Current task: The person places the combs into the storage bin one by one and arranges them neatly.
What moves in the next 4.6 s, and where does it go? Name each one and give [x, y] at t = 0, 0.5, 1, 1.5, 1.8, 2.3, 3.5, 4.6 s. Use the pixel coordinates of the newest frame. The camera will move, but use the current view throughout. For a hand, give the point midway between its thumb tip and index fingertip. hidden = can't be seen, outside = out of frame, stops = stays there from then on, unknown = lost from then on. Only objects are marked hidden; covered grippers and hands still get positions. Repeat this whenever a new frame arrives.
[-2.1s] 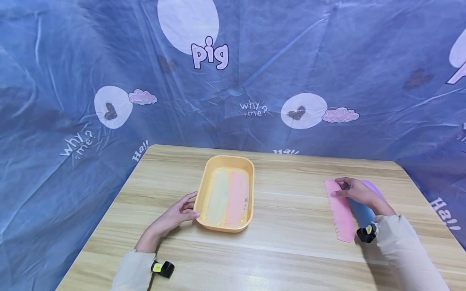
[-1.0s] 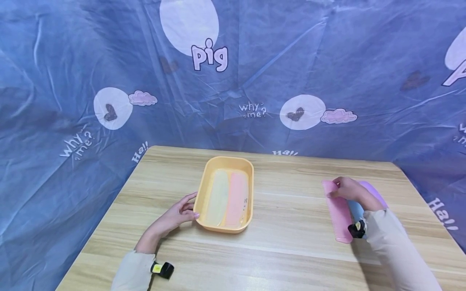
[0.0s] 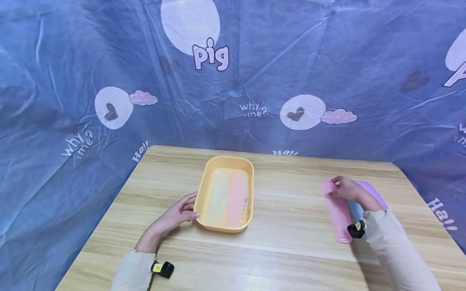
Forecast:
pink comb: [338, 211] [337, 211] [336, 212] [330, 205] [324, 198] [314, 191] [273, 181] [246, 188]
right hand: [338, 191] [338, 190] [339, 189] [339, 179] [334, 175] [331, 169] [288, 158] [260, 163]

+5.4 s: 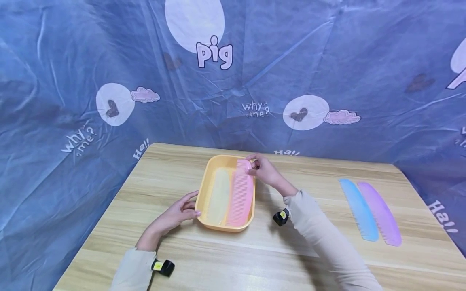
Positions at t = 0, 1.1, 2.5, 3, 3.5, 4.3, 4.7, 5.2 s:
right hand: [251, 167] [251, 168] [272, 163] [288, 161] [308, 161] [339, 165] [348, 169] [354, 176]

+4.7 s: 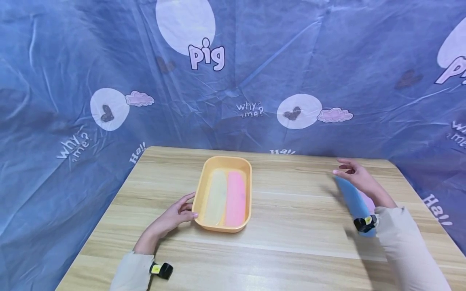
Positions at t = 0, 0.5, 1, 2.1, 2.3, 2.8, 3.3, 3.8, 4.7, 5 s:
right hand: [343, 166] [349, 172] [352, 178] [353, 185] [353, 183] [353, 184] [354, 183] [354, 183] [358, 184] [362, 183]

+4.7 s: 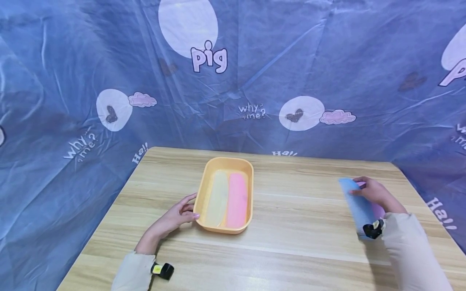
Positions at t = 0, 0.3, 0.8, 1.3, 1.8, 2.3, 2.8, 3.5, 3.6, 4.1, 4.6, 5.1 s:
blue comb: [360, 209] [360, 209] [356, 207] [348, 202] [343, 197] [337, 190] [329, 186] [305, 184] [301, 184] [282, 181] [263, 181] [244, 187]
right hand: [361, 188] [365, 187] [367, 185] [364, 181] [366, 177] [363, 173] [355, 169] [330, 166] [325, 165] [305, 162] [284, 160] [263, 163]

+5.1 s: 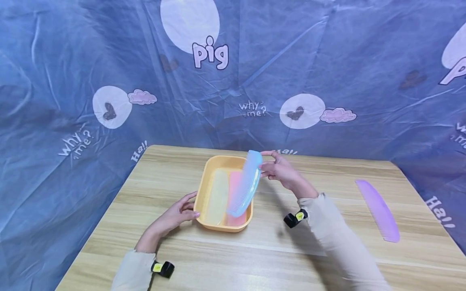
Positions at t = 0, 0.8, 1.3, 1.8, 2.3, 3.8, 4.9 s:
blue comb: [246, 184] [227, 190] [223, 192] [220, 192] [219, 192] [219, 199] [219, 199]
right hand: [265, 161] [244, 166] [238, 168] [234, 169] [233, 171] [234, 171] [274, 159]

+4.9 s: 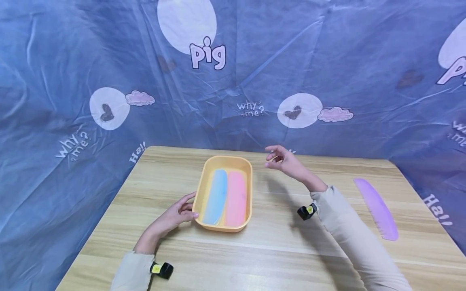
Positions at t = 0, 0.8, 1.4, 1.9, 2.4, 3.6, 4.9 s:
right hand: [270, 158] [325, 157] [364, 166] [374, 178] [381, 191] [387, 202] [390, 205]

